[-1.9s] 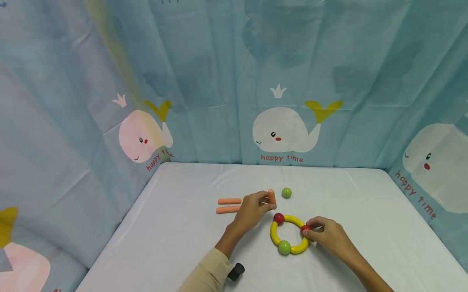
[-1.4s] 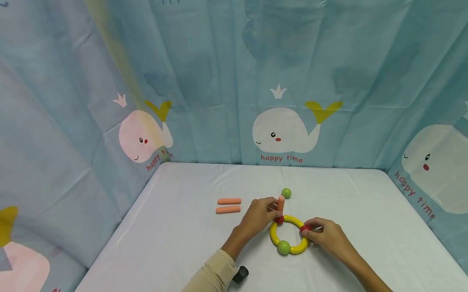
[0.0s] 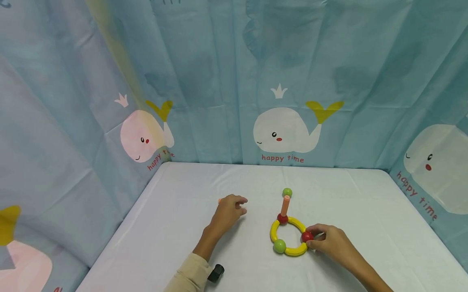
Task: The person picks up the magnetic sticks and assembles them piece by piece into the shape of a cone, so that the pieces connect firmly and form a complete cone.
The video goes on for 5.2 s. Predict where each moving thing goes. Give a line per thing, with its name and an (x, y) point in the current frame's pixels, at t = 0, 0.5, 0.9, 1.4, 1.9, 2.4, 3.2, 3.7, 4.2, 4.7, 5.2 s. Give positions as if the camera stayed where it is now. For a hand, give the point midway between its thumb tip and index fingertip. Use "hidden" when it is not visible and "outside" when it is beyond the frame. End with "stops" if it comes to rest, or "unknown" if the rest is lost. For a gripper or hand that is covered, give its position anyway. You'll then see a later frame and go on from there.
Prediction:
yellow magnetic ring with red and green balls: (290, 236) (285, 238) (282, 237) (280, 234) (279, 233) (279, 232) (278, 232) (278, 232) stops
orange magnetic stick: (285, 205) (287, 207) (287, 207) (288, 206) (287, 206) (287, 205) (287, 205) (287, 205) (287, 206) (290, 208) (298, 211)
orange magnetic stick: (229, 209) (229, 209) (231, 210) (233, 207) (245, 206) (260, 213) (265, 218) (265, 218) (265, 219) (267, 217) (272, 213)
left hand: (242, 209) (222, 211) (223, 214) (226, 212) (241, 213) (258, 220) (262, 224) (254, 233) (257, 237) (258, 233) (263, 236)
right hand: (303, 241) (297, 247) (293, 252) (288, 252) (287, 251) (285, 250) (285, 250) (287, 242) (284, 219) (283, 222) (290, 225)

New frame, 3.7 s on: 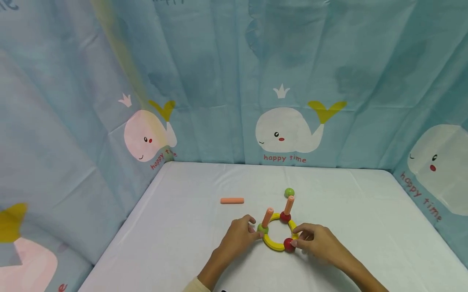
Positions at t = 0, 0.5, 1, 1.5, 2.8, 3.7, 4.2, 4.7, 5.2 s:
orange magnetic stick: (289, 205) (289, 206) (292, 208) (300, 211) (297, 232) (289, 231) stops
orange magnetic stick: (267, 218) (267, 218) (268, 217) (274, 213) (288, 208) stops
orange magnetic stick: (233, 200) (233, 200) (233, 200) (233, 200) (233, 200) (233, 200) (234, 202) (237, 199) (255, 203)
left hand: (256, 232) (259, 236) (259, 232) (264, 235) (268, 225) (234, 200) (226, 205) (230, 206) (251, 209)
right hand: (288, 242) (285, 219) (285, 221) (291, 225) (292, 246) (288, 249) (288, 248) unknown

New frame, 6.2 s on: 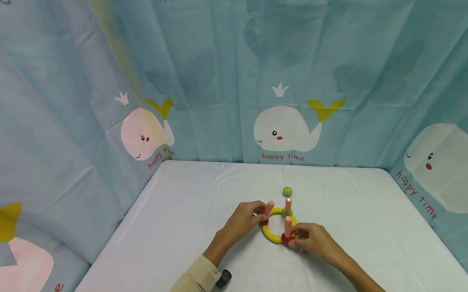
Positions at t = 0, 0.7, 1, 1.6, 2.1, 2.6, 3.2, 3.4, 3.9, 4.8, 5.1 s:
green magnetic ball: (287, 191) (287, 191) (287, 191) (287, 191) (287, 192) (291, 195) (292, 191) (289, 194) (286, 194) (281, 196) (278, 196)
left hand: (265, 216) (265, 218) (264, 220) (263, 220) (263, 220) (263, 220) (264, 220) (263, 220) (266, 214) (273, 209) (273, 210)
right hand: (286, 243) (289, 240) (295, 220) (288, 192) (283, 194) (287, 195) (286, 192) (284, 196) (282, 197) (278, 198) (275, 199)

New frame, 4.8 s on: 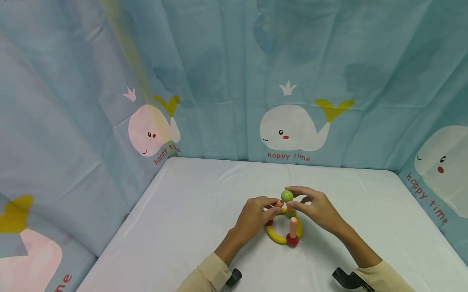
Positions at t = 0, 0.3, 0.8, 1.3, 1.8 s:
right hand: (283, 198) (280, 199) (290, 199) (288, 226) (288, 230)

